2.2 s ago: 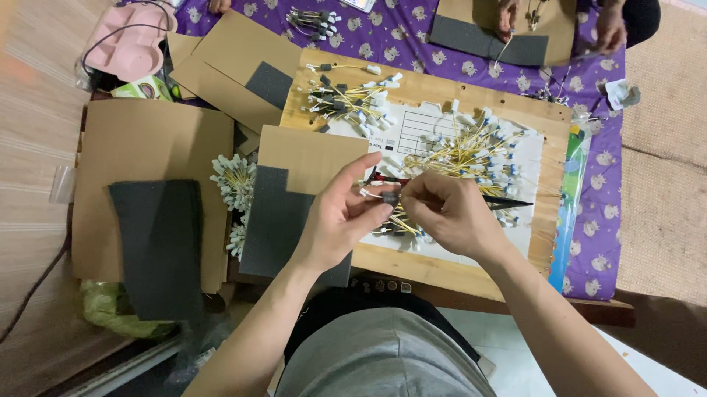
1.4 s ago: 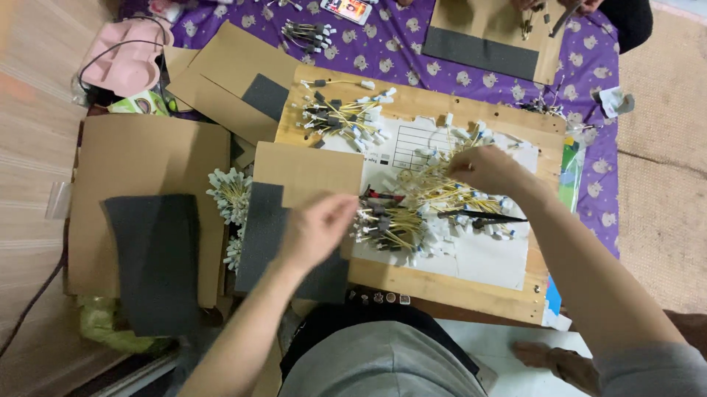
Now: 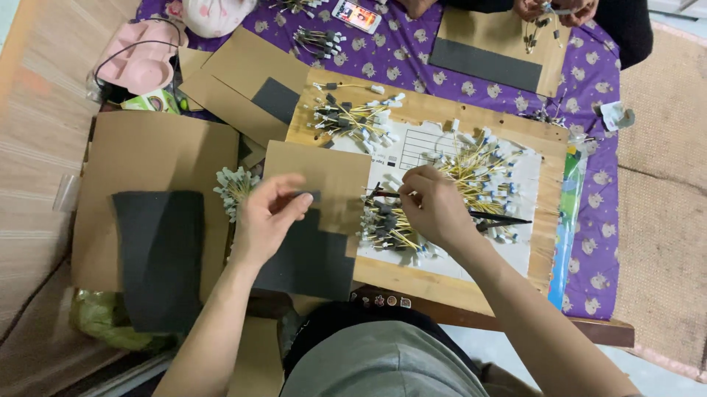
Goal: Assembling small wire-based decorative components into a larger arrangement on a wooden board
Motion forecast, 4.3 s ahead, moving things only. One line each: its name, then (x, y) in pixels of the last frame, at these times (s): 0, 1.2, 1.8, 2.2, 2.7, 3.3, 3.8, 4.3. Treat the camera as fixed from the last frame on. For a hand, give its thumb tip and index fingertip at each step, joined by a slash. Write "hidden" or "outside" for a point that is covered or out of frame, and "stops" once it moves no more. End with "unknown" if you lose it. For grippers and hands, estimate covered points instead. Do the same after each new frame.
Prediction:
yellow wire with white connectors: (395, 194) (395, 197) (402, 207) (403, 208) (405, 213) (415, 216) hidden hidden
dark gray foam strip: (308, 195) (388, 205) (399, 196) (399, 205) (402, 213) hidden hidden hidden
left hand: (309, 198)/(299, 185) (395, 195)/(387, 204) (368, 174)/(394, 191) (399, 216)/(390, 186) (399, 229)/(393, 177) (414, 224)/(416, 217) (288, 191)/(298, 174) (278, 207)/(269, 194)
right hand: (403, 197)/(400, 195) (404, 202)/(399, 193) (411, 208)/(410, 205) (416, 215)/(412, 209) (416, 219)/(414, 221) (451, 202)/(444, 201) (457, 187)/(449, 178) (470, 182)/(474, 181)

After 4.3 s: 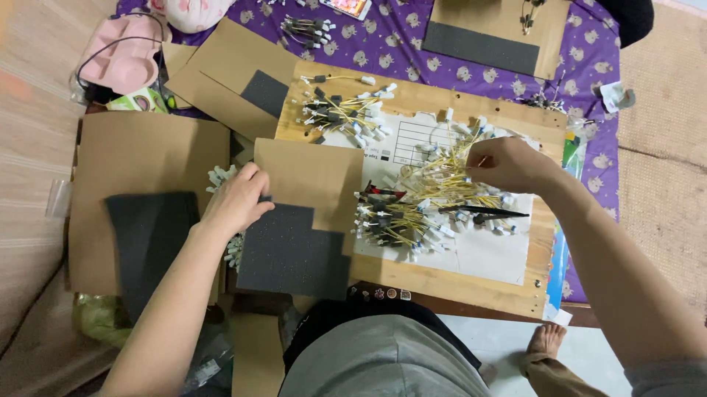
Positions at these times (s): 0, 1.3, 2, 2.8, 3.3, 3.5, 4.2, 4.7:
yellow wire with white connectors: hidden (410, 162) (444, 156) (414, 186) (410, 194) (413, 194) (397, 189) (381, 191)
dark gray foam strip: (265, 196) (370, 132) (379, 150) (361, 154) (352, 167) (347, 169) (364, 168) (336, 174)
left hand: (271, 207)/(260, 195) (393, 168)/(362, 143) (401, 187)/(367, 156) (383, 160)/(348, 159) (371, 168)/(341, 173) (365, 171)/(335, 176) (384, 184)/(353, 175) (352, 181)/(328, 180)
right hand: (466, 175)/(470, 174) (427, 179)/(419, 173) (453, 139)/(437, 135) (420, 195)/(402, 187) (418, 192)/(406, 192) (424, 175)/(402, 179) (405, 181)/(389, 170) (389, 186)/(382, 184)

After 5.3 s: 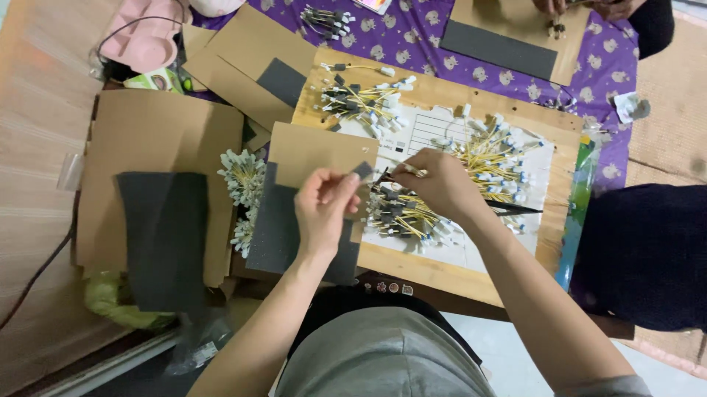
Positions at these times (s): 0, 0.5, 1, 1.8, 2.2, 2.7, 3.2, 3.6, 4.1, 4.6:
yellow wire with white connectors: (398, 181) (397, 184) (400, 184) (407, 188) (409, 197) (405, 199) (406, 204) (417, 216) (415, 212) hidden
dark gray foam strip: (360, 172) (393, 194) (396, 199) (404, 201) (409, 202) (402, 195) (404, 203) hidden hidden hidden
left hand: (357, 179)/(348, 183) (393, 201)/(387, 198) (402, 191)/(391, 193) (390, 169)/(403, 191) (410, 199)/(407, 190) (375, 171)/(385, 157) (408, 217)/(404, 164) (408, 207)/(397, 185) (405, 212)/(406, 201) (319, 218)/(322, 195)
right hand: (395, 180)/(396, 174) (409, 188)/(405, 180) (410, 189)/(407, 182) (420, 191)/(421, 182) (419, 198)/(419, 192) (415, 205)/(418, 203) (414, 206)/(418, 211) (414, 198)/(405, 211) (493, 154)/(481, 146) (411, 187)/(400, 177)

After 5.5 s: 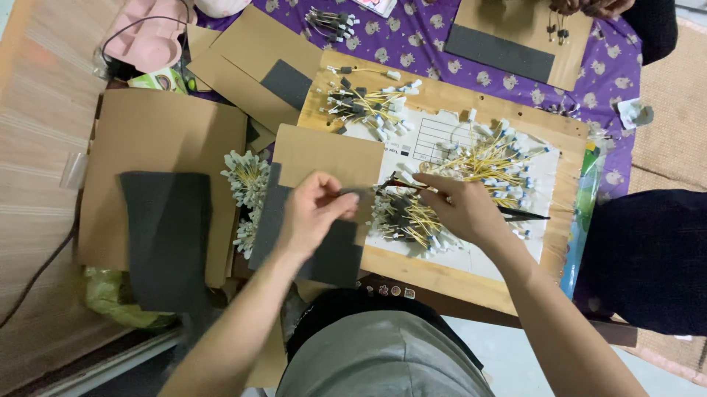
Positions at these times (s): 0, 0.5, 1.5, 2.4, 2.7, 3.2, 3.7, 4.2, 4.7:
yellow wire with white connectors: (407, 185) (410, 185) (413, 187) (423, 202) (425, 207) (434, 212) (426, 222) hidden hidden
dark gray foam strip: (353, 193) (404, 196) (408, 186) (421, 195) (422, 205) hidden hidden hidden hidden
left hand: (361, 200)/(345, 195) (401, 198)/(394, 198) (400, 187)/(416, 207) (388, 175)/(404, 169) (423, 220)/(417, 174) (422, 209)/(422, 204) (453, 226)/(447, 212) (384, 175)/(382, 180) (306, 217)/(313, 193)
right hand: (426, 197)/(415, 179) (422, 194)/(412, 173) (426, 182)/(423, 175) (434, 208)/(435, 204) (435, 209)/(432, 207) (453, 193)/(433, 186) (452, 176)/(452, 150) (402, 185)/(403, 181) (415, 190)/(414, 184)

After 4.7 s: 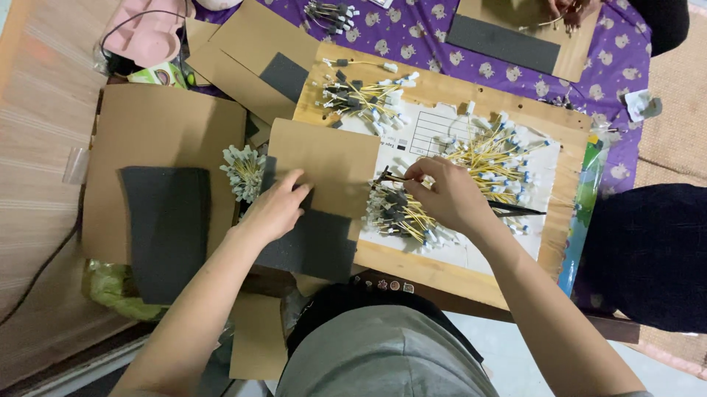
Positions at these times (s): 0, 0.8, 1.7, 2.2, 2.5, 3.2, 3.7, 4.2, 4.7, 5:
yellow wire with white connectors: (398, 180) (403, 178) (404, 183) (403, 194) (405, 197) (399, 207) (408, 218) (407, 213) hidden hidden
dark gray foam strip: hidden (395, 195) (398, 196) (398, 188) (401, 195) (396, 205) (401, 216) hidden hidden hidden
left hand: (300, 212)/(307, 189) (389, 192)/(381, 191) (404, 174)/(389, 188) (365, 162)/(396, 180) (409, 205)/(401, 174) (383, 195)/(388, 183) (391, 215)/(394, 175) (406, 219)/(421, 188) (374, 191)/(377, 183) (272, 188)/(277, 157)
right hand: (407, 186)/(407, 179) (410, 186)/(407, 179) (412, 188)/(410, 180) (411, 197)/(412, 198) (415, 194)/(413, 196) (421, 206)/(410, 210) (415, 217)/(416, 221) (423, 216)/(417, 220) (503, 153)/(495, 155) (505, 156)/(505, 159)

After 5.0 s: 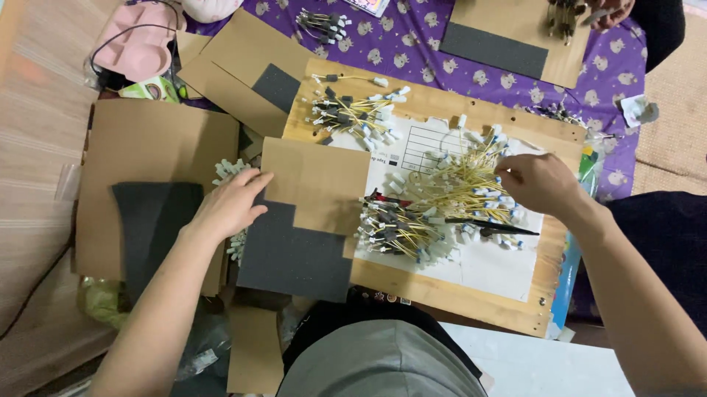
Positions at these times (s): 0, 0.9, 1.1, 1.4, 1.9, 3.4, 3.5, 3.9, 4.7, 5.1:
yellow wire with white connectors: (497, 176) (427, 197) (405, 198) (393, 200) (398, 205) (394, 228) (396, 232) (419, 237) (395, 272) (385, 287)
yellow wire with white connectors: hidden hidden hidden hidden hidden (445, 223) (448, 220) (451, 215) (388, 190) (383, 198)
dark gray foam strip: hidden hidden (283, 183) (367, 213) (392, 208) (391, 224) (395, 229) hidden hidden (364, 280)
left hand: (264, 209)/(270, 177) (268, 205)/(244, 189) (282, 191)/(271, 190) (363, 226)/(359, 215) (391, 213)/(386, 214) (390, 241)/(387, 190) (398, 246)/(398, 202) (403, 239)/(409, 226) (387, 202)/(386, 197) (337, 218)/(340, 210)
right hand: (500, 172)/(500, 175) (415, 204)/(412, 196) (397, 198)/(396, 194) (404, 210)/(397, 199) (408, 212)/(398, 198) (407, 231)/(408, 232) (407, 234)/(405, 235) (426, 208)/(410, 237) (393, 204)/(385, 192) (393, 200)/(392, 194)

